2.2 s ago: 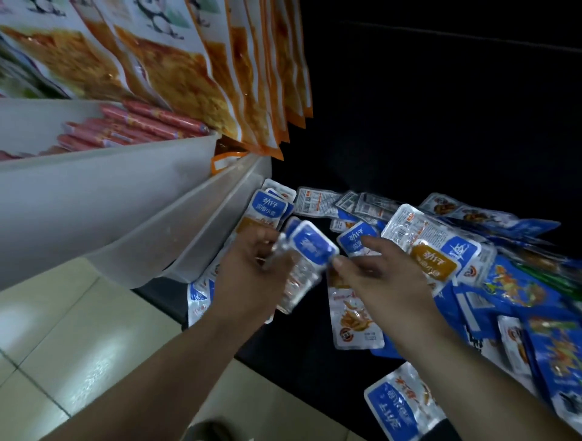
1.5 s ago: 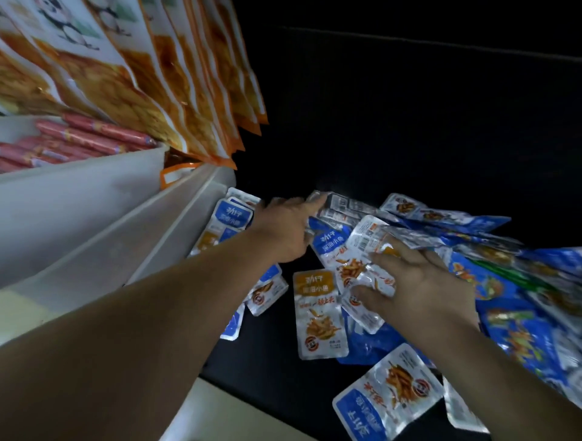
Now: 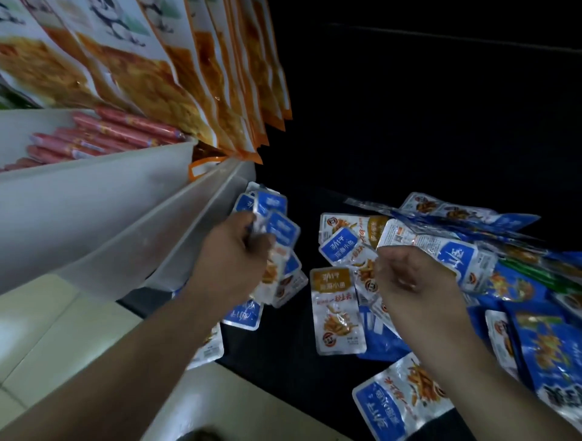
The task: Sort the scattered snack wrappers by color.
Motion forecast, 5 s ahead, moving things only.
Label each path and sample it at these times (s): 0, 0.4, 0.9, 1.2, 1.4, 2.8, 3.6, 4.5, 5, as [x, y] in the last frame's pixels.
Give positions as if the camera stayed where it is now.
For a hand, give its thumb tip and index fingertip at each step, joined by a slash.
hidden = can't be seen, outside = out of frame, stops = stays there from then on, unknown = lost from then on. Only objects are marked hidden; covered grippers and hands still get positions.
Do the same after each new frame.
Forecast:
white and blue snack packet: [275, 255] [285, 245] [285, 245] hidden hidden hidden hidden hidden hidden
white and orange snack packet: [337, 310] [342, 316] [345, 287] [354, 277] [358, 259] [360, 313] [360, 313] [360, 313] [362, 303]
white and blue snack packet: [353, 259] [353, 259] [379, 267] [386, 263] [388, 251] [327, 231] [396, 201] [261, 226] [256, 241]
silver and blue snack packet: [427, 253] [427, 253] [427, 253] [427, 253] [427, 253] [427, 253] [427, 253] [400, 270] [412, 283]
left hand: [269, 233]/[262, 241] [350, 315]/[342, 241] [349, 290]/[362, 215] [364, 287]/[363, 220] [364, 263]/[350, 226] [323, 253]/[311, 215] [347, 215]/[351, 205] [262, 247]/[250, 228] [370, 326]/[334, 271]
right hand: [377, 263]/[373, 251] [375, 322]/[381, 270] [393, 328]/[395, 269] [390, 324]/[390, 269] [390, 327]/[393, 268] [445, 250]/[456, 218] [444, 256]/[466, 218] [384, 283]/[387, 265] [393, 329]/[398, 302]

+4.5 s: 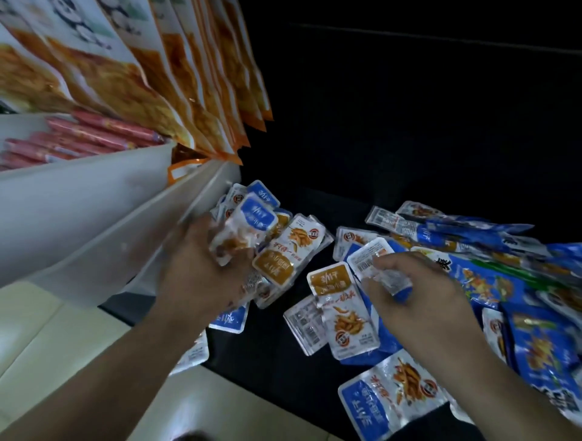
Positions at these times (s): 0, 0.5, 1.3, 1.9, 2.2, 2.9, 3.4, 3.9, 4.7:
white and orange snack packet: [343, 310] [346, 301] [271, 222] [245, 229] stops
white and blue snack packet: [244, 227] [239, 242] hidden hidden hidden hidden hidden hidden hidden
silver and blue snack packet: [380, 266] [395, 279] [389, 269] [398, 268] [421, 256] [336, 287] [264, 228] [311, 237] [311, 237]
blue konjac snack pouch: [380, 341] [380, 341] [380, 341] [380, 341] [380, 341] [380, 341] [368, 317] [339, 290] [431, 289]
left hand: [245, 248]/[232, 229] [354, 323]/[319, 269] [270, 259]/[236, 181] [364, 276]/[363, 210] [364, 280]/[359, 239] [335, 288]/[333, 269] [272, 268]/[263, 225] [334, 305]/[337, 297] [375, 365]/[358, 324]
right hand: [365, 280]/[369, 262] [375, 325]/[381, 298] [367, 297]/[377, 282] [404, 311]/[400, 289] [425, 299]/[427, 272] [354, 275]/[367, 245] [364, 316]/[359, 285] [349, 253]/[360, 260] [428, 282]/[427, 264]

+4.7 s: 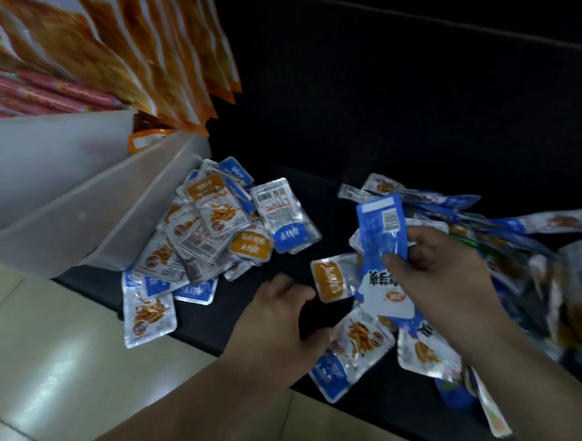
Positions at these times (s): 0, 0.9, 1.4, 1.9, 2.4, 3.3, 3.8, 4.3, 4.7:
blue konjac snack pouch: [385, 255] [436, 257] [408, 272] [357, 272] [370, 268] [368, 276] [341, 250] [341, 258] [451, 300]
white and blue snack packet: [351, 353] [358, 325] [322, 303] [238, 207] [206, 213] [206, 213] hidden hidden hidden
silver and orange snack packet: [338, 276] [342, 274] [301, 263] [223, 183] [249, 177] stops
silver and orange snack packet: hidden hidden hidden hidden hidden hidden [252, 210] [268, 227] [298, 206]
left hand: [335, 326]/[322, 292] [363, 312]/[336, 283] [322, 299]/[315, 290] [232, 235]/[227, 224] [304, 264]/[284, 216] [288, 251]/[270, 216] [227, 192]/[238, 188] [240, 229]/[249, 224] [452, 306]/[465, 274]
right hand: [384, 250]/[383, 233] [431, 292]/[445, 265] [431, 292]/[439, 284] [370, 272]/[386, 257] [383, 268]/[397, 255] [385, 276]/[404, 259] [350, 249]/[367, 228] [350, 259]/[368, 236] [492, 307]/[514, 269]

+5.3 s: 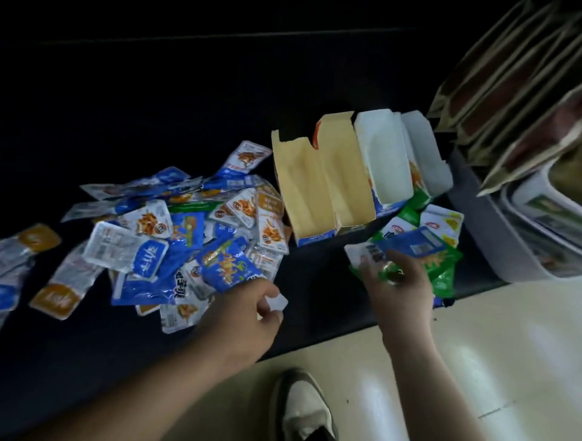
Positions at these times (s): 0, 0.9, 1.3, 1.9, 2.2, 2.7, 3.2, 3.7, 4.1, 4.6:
blue konjac snack pouch: [397, 252] [388, 237] [388, 237] [388, 237] [388, 237] [388, 237] hidden hidden hidden hidden
blue konjac snack pouch: [238, 273] [227, 274] [255, 267] [266, 262] [238, 269] [332, 271] [399, 240] stops
blue konjac snack pouch: [153, 286] [153, 286] [125, 287] [190, 255] [215, 248] [323, 271] [387, 242] [380, 235] stops
blue konjac snack pouch: hidden hidden hidden [128, 285] [128, 285] [128, 285] [128, 285] [128, 285] [122, 287] [115, 288]
silver and blue snack packet: [125, 249] [125, 249] [125, 249] [125, 249] [125, 249] [125, 249] [125, 249] [116, 254] [153, 283] [157, 285]
white and orange snack packet: [270, 221] [270, 221] [270, 221] [270, 221] [270, 221] [270, 221] [270, 221] [270, 221] [230, 228] [244, 220]
white and blue snack packet: hidden hidden [214, 269] [214, 269] [214, 269] [214, 269] [216, 268] [217, 268] [215, 273] [195, 294]
left hand: [282, 307]/[280, 292] [188, 321]/[195, 286] [179, 312]/[183, 290] [170, 264]/[179, 265] [197, 261]/[211, 256] [284, 244]/[292, 249] [249, 270]/[255, 262] [178, 290]/[156, 245] [153, 309]/[149, 265] [143, 297]/[120, 290]
right hand: [365, 263]/[382, 253] [208, 306]/[222, 265] [222, 293]/[243, 269] [219, 299]/[249, 263] [190, 306]/[219, 269] [332, 275]/[353, 274] [375, 255]/[394, 244] [218, 270]/[240, 227] [215, 293]/[219, 264] [169, 316]/[177, 278]

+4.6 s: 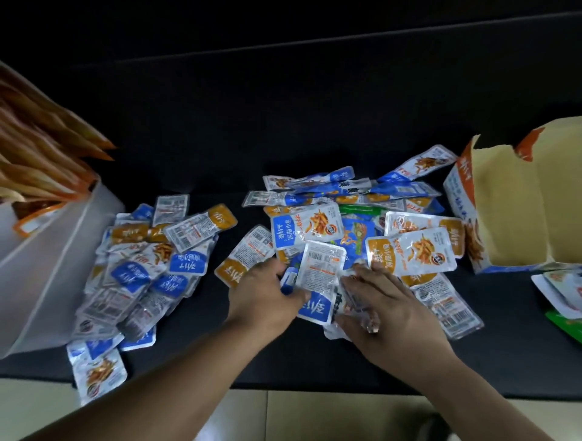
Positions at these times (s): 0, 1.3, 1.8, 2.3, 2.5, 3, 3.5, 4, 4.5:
blue konjac snack pouch: [291, 277] [317, 246] [339, 236] [340, 240] [337, 230] [378, 198] [455, 230] [500, 276] outside
silver and blue snack packet: [318, 282] [355, 256] [415, 261] [397, 275] [398, 275] [397, 257] [459, 262] [523, 268] outside
white and blue snack packet: [356, 300] hidden [368, 276] stops
white and blue snack packet: [306, 226] hidden [302, 250] [288, 298] [281, 321] stops
left hand: [311, 291]/[291, 279] [329, 220]/[336, 221] [318, 269]/[299, 239] [338, 267]/[325, 228] [320, 243]/[315, 245] [359, 217]/[358, 228] [457, 259]/[461, 246] [496, 299]/[459, 242] outside
right hand: [341, 318]/[345, 280] [364, 263]/[373, 264] [416, 266]/[435, 268] [404, 279]/[414, 245] [408, 275]/[417, 253] [415, 254]/[431, 229] [512, 237]/[487, 226] [512, 289]/[551, 275] outside

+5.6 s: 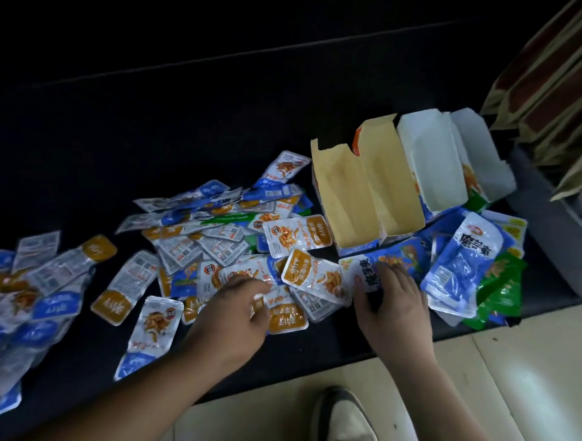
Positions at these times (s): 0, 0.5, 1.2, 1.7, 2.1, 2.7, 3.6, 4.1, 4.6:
blue konjac snack pouch: [464, 262] [464, 262] [476, 278] [438, 311] stops
white and orange snack packet: [316, 275] [318, 275] [289, 278] [298, 295] [263, 294] [278, 292] [301, 288] stops
white and blue snack packet: [250, 273] [250, 273] [250, 273] [250, 273] [236, 273] [238, 274] [224, 263] [229, 247] [227, 250]
white and orange snack packet: hidden hidden hidden hidden hidden [196, 298] [171, 267] [179, 318] [187, 326]
left hand: [268, 302]/[273, 282] [335, 317]/[347, 278] [296, 319]/[309, 296] [281, 324]/[296, 303] [242, 320]/[247, 278] [207, 287]/[193, 258] [154, 249]/[162, 228] [163, 294]/[168, 289] [197, 273]/[166, 264]
right hand: [358, 286]/[375, 273] [359, 300]/[364, 279] [382, 297]/[397, 275] [327, 296]/[326, 282] [267, 298]/[268, 275] [242, 284]/[253, 250] [219, 281]/[207, 235] [226, 243]/[231, 234] [217, 293]/[224, 259]

